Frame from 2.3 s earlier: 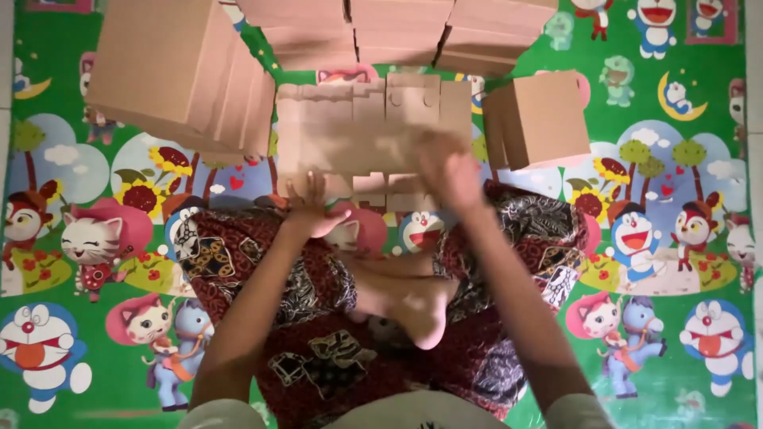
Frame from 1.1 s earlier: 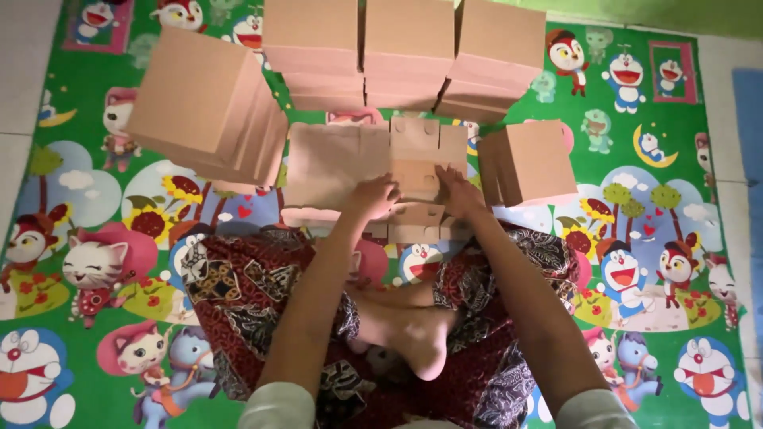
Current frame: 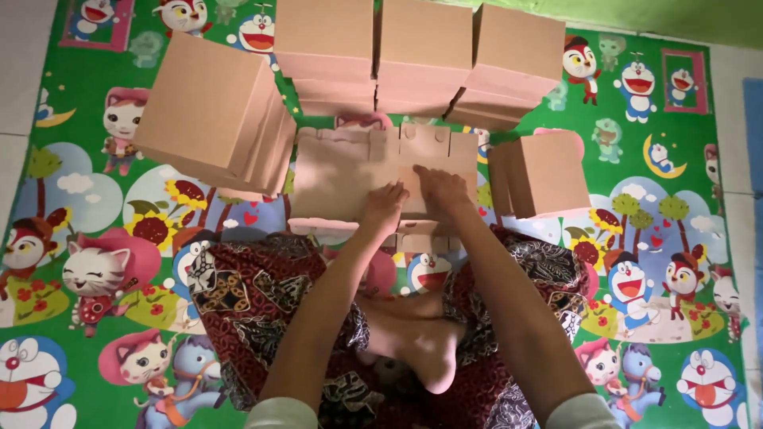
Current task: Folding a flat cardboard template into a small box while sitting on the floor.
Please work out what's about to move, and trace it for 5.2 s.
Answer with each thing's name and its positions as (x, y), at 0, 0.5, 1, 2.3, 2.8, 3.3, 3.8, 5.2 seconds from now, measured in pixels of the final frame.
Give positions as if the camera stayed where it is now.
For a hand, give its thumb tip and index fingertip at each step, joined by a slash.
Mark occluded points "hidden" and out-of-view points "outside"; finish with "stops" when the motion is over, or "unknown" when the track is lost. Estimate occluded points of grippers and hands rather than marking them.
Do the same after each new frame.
brown cardboard box template: (384, 182) (386, 189) (380, 191) (384, 187) (384, 195) (390, 192) (376, 180) (378, 208)
left hand: (396, 206)/(407, 199) (380, 176)/(381, 159) (362, 192)/(368, 178) (342, 162)/(338, 142) (344, 212)/(347, 174) (368, 209)/(361, 169) (355, 194)/(344, 162) (484, 233)/(482, 232)
right hand: (426, 187)/(414, 167) (428, 198)/(409, 178) (419, 211)/(401, 176) (398, 231)/(389, 174) (403, 215)/(386, 174) (383, 210)/(374, 172) (407, 199)/(411, 191) (425, 259)/(428, 256)

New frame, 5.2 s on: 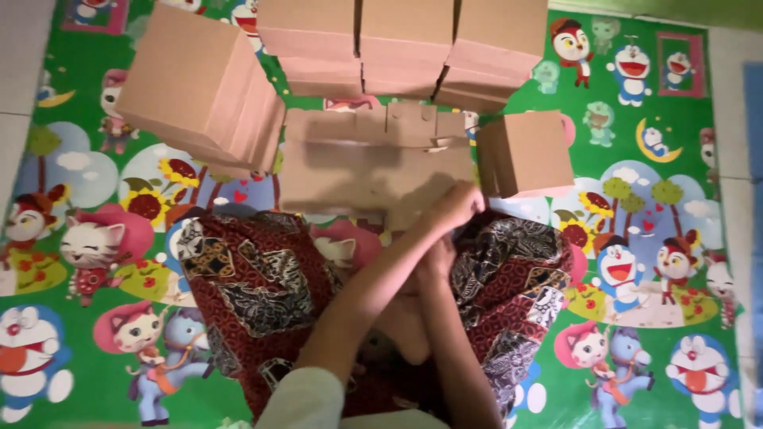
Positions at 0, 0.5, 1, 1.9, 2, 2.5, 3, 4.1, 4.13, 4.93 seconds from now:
brown cardboard box template: (379, 181) (392, 170) (387, 180) (395, 183) (394, 183) (403, 181) (407, 175) (378, 176) (378, 176) (373, 172)
left hand: (484, 203)/(482, 202) (400, 190)/(392, 168) (417, 216)/(422, 196) (426, 211)/(423, 197) (432, 211)/(426, 197) (463, 215)/(457, 200) (446, 213)/(458, 204) (381, 245)/(405, 227) (391, 251)/(411, 230) (409, 237)/(406, 229)
right hand: (429, 234)/(432, 232) (455, 210)/(457, 211) (432, 216)/(439, 212) (426, 222)/(431, 211) (431, 220)/(434, 210) (446, 213)/(457, 209) (463, 225)/(505, 208) (428, 229)/(432, 228) stops

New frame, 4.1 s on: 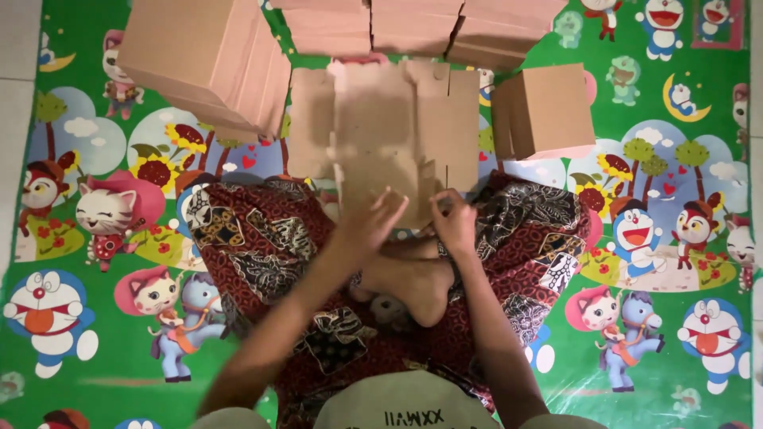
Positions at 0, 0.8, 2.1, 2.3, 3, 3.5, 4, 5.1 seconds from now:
brown cardboard box template: (379, 145) (374, 141) (371, 139) (370, 140) (382, 164) (374, 165) (383, 163) (406, 154)
left hand: (390, 225)/(412, 204) (409, 211)/(407, 202) (422, 207)/(420, 201) (414, 182)/(409, 191) (411, 182)/(407, 173) (415, 176)/(411, 171) (417, 174)/(417, 167) (333, 193)/(346, 166)
right hand: (426, 206)/(429, 204) (431, 206)/(432, 204) (417, 215)/(423, 207) (421, 193)/(431, 190) (432, 176)/(428, 175) (421, 184)/(422, 180) (422, 181)/(425, 180) (454, 126)/(468, 120)

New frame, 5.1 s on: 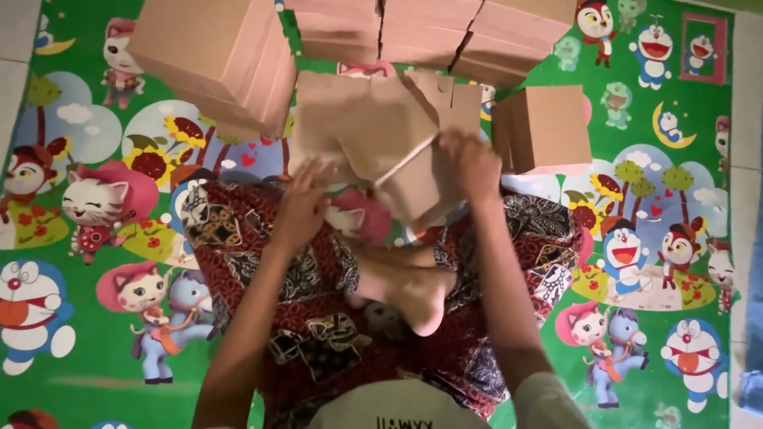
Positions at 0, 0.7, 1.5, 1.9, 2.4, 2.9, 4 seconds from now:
brown cardboard box template: (402, 157) (400, 148) (387, 153) (391, 154) (394, 149) (397, 152) (405, 159)
left hand: (328, 194)/(343, 168) (405, 188)/(402, 182) (402, 179)/(401, 181) (416, 184)/(421, 177) (421, 179)/(429, 166) (438, 184)/(432, 171) (361, 229)/(360, 206)
right hand: (449, 131)/(463, 126) (431, 188)/(430, 192) (420, 186)/(425, 189) (430, 184)/(429, 185) (434, 184)/(435, 188) (459, 178)/(459, 167) (404, 250)/(409, 247)

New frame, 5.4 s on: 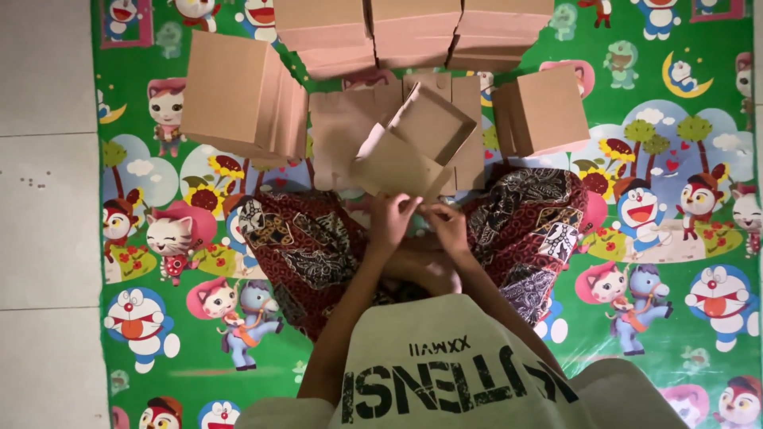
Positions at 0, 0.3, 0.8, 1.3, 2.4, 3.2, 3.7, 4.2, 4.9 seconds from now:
brown cardboard box template: (414, 143) (418, 146) (412, 149) (422, 145) (411, 159) (418, 165) (419, 163) (415, 162) (408, 165)
left hand: (425, 198)/(412, 198) (435, 206)/(430, 200) (433, 205)/(432, 201) (425, 212)/(425, 204) (406, 192)/(382, 183) (383, 210)/(378, 181) (422, 156)/(408, 135) (446, 151)/(444, 141) (448, 161)/(443, 144)
right hand: (422, 207)/(426, 206) (431, 206)/(434, 205) (427, 212)/(429, 209) (425, 217)/(425, 207) (445, 183)/(461, 165) (451, 124)/(456, 123) (470, 145)/(476, 139) (462, 150)/(464, 145) (447, 160)/(448, 152)

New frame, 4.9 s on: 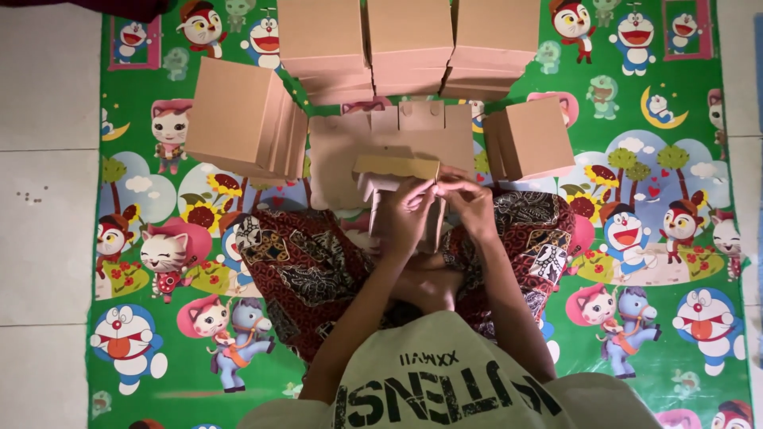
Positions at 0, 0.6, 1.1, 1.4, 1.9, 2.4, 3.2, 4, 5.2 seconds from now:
brown cardboard box template: (401, 194) (400, 185) (411, 182) (410, 187) (408, 182) (413, 167) (410, 180) (410, 183) (410, 189)
left hand: (438, 192)/(433, 176) (438, 168)/(435, 163) (384, 213)/(369, 202) (382, 233)/(374, 213) (363, 151)/(353, 161) (373, 157)/(366, 135) (357, 190)/(361, 169) (389, 203)/(379, 207) (391, 206)/(370, 211)
right hand: (437, 192)/(438, 184) (434, 184)/(443, 172) (436, 217)/(450, 206) (441, 230)/(446, 231) (433, 163)/(441, 160) (450, 155)/(455, 138) (457, 178)/(456, 168) (444, 194)/(454, 178) (442, 198)/(453, 185)

